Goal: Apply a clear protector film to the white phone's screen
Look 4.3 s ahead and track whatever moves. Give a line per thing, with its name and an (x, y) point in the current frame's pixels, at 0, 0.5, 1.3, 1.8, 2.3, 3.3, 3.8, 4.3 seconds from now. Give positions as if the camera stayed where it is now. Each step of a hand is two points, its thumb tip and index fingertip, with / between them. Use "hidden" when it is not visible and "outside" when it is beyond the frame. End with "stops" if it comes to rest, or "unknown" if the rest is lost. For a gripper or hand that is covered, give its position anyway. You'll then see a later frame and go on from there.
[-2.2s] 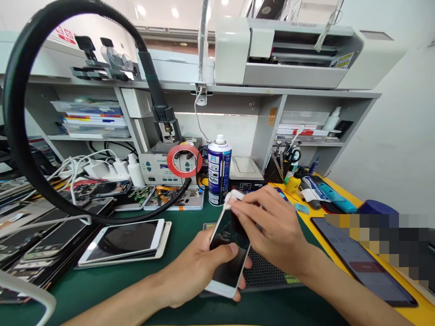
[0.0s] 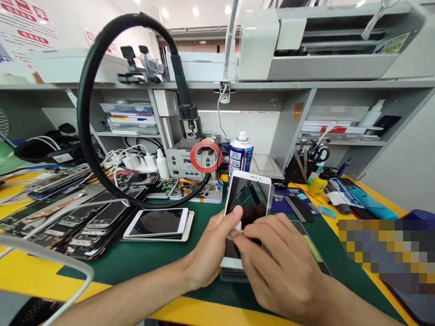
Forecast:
large white phone: (237, 213) (235, 206) (241, 216) (253, 237) (250, 231) (248, 240) stops
white cleaning wipe: (237, 227) (228, 225) (253, 192) (258, 187) (262, 187) hidden hidden (284, 241)
clear plastic phone cover: hidden hidden hidden hidden hidden (268, 258) (278, 253) (378, 216)
right hand: (248, 250)/(236, 243) (245, 242)/(230, 231) (273, 207)/(259, 197) (275, 203)/(263, 192) (284, 202)/(270, 195) (270, 238)/(281, 258) (287, 236)/(289, 244) (381, 203)/(376, 206)

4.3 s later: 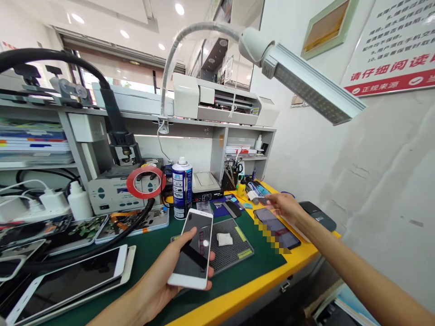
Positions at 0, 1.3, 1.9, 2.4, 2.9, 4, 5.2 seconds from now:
large white phone: (194, 248) (195, 250) (195, 250) (195, 248) (204, 239) (250, 226) (258, 233)
clear plastic phone cover: (266, 200) hidden (255, 188) hidden hidden hidden hidden
left hand: (199, 227)/(208, 243) (198, 226)/(210, 247) (199, 227)/(211, 247) (201, 236)/(210, 245) (202, 234)/(202, 225) (206, 237)/(212, 226) (216, 274)/(220, 250)

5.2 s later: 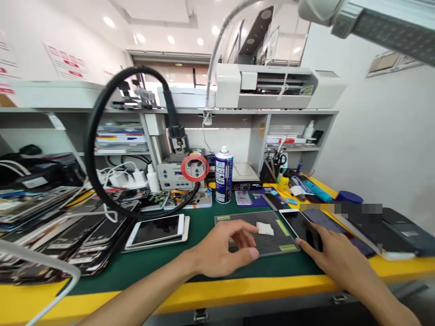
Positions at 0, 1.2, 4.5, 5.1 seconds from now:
small white phone: (156, 229) (158, 218) (250, 233) (237, 227)
white cleaning wipe: (265, 229) (264, 228) (282, 222) (262, 223)
left hand: (261, 253)/(263, 235) (165, 235)/(173, 213) (251, 251)/(246, 223) (232, 246)/(235, 217)
right hand: (300, 238)/(310, 224) (278, 224)/(270, 217) (281, 222)/(279, 220) (266, 230)/(259, 225)

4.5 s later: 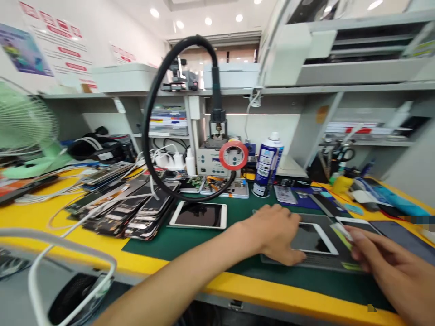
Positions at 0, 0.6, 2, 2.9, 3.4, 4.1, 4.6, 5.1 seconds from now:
small white phone: (309, 238) (295, 227) stops
white cleaning wipe: (344, 232) (319, 228) (308, 246) (313, 233) (308, 236) (309, 234) (322, 241) (306, 220)
left hand: (307, 258)/(296, 224) (283, 247)/(282, 215) (279, 245)/(279, 212) (273, 241)/(273, 210) stops
right hand: (350, 233)/(343, 230) (330, 239)/(316, 230) (310, 271)/(296, 247) (310, 257)/(301, 230) (307, 261)/(296, 232) (304, 259)/(297, 231) (321, 265)/(311, 238) (307, 236)/(300, 218)

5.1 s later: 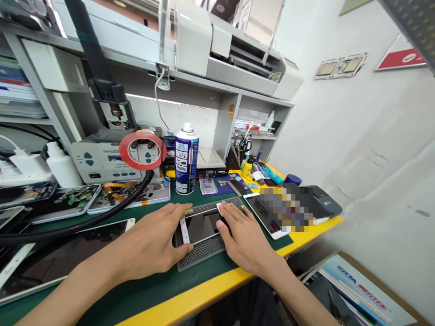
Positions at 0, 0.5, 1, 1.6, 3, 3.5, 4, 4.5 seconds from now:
white cleaning wipe: (222, 208) (233, 224) (220, 209) (212, 213) (213, 216) (198, 222) (223, 216) (199, 233)
left hand: (192, 242)/(193, 206) (191, 243)/(193, 207) (191, 244)/(192, 207) (188, 244)/(191, 207) (184, 249)/(188, 209) (183, 246)/(186, 206) (185, 248)/(187, 207) (185, 244)/(186, 204)
right hand: (222, 224)/(218, 208) (232, 249)/(225, 226) (216, 227)/(215, 209) (209, 233)/(205, 213) (208, 240)/(204, 219) (189, 254)/(188, 226) (221, 242)/(218, 219) (193, 273)/(190, 237)

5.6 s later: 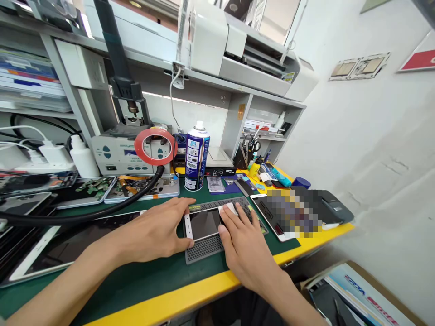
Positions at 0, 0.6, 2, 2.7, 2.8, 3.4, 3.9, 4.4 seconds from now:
white cleaning wipe: (226, 210) (227, 213) (193, 212) (193, 230) (194, 229) (229, 223) (221, 224) (221, 223)
left hand: (195, 240)/(195, 202) (195, 242)/(195, 202) (189, 238)/(194, 202) (181, 237)/(194, 203) (181, 235)/(194, 204) (179, 235)/(196, 206) (192, 241)/(200, 206) (193, 238)/(199, 205)
right hand: (223, 229)/(218, 212) (222, 235)/(219, 213) (188, 235)/(181, 215) (188, 267)/(180, 235) (189, 269)/(180, 236) (231, 248)/(220, 225) (215, 252)/(213, 227) (216, 252)/(212, 225)

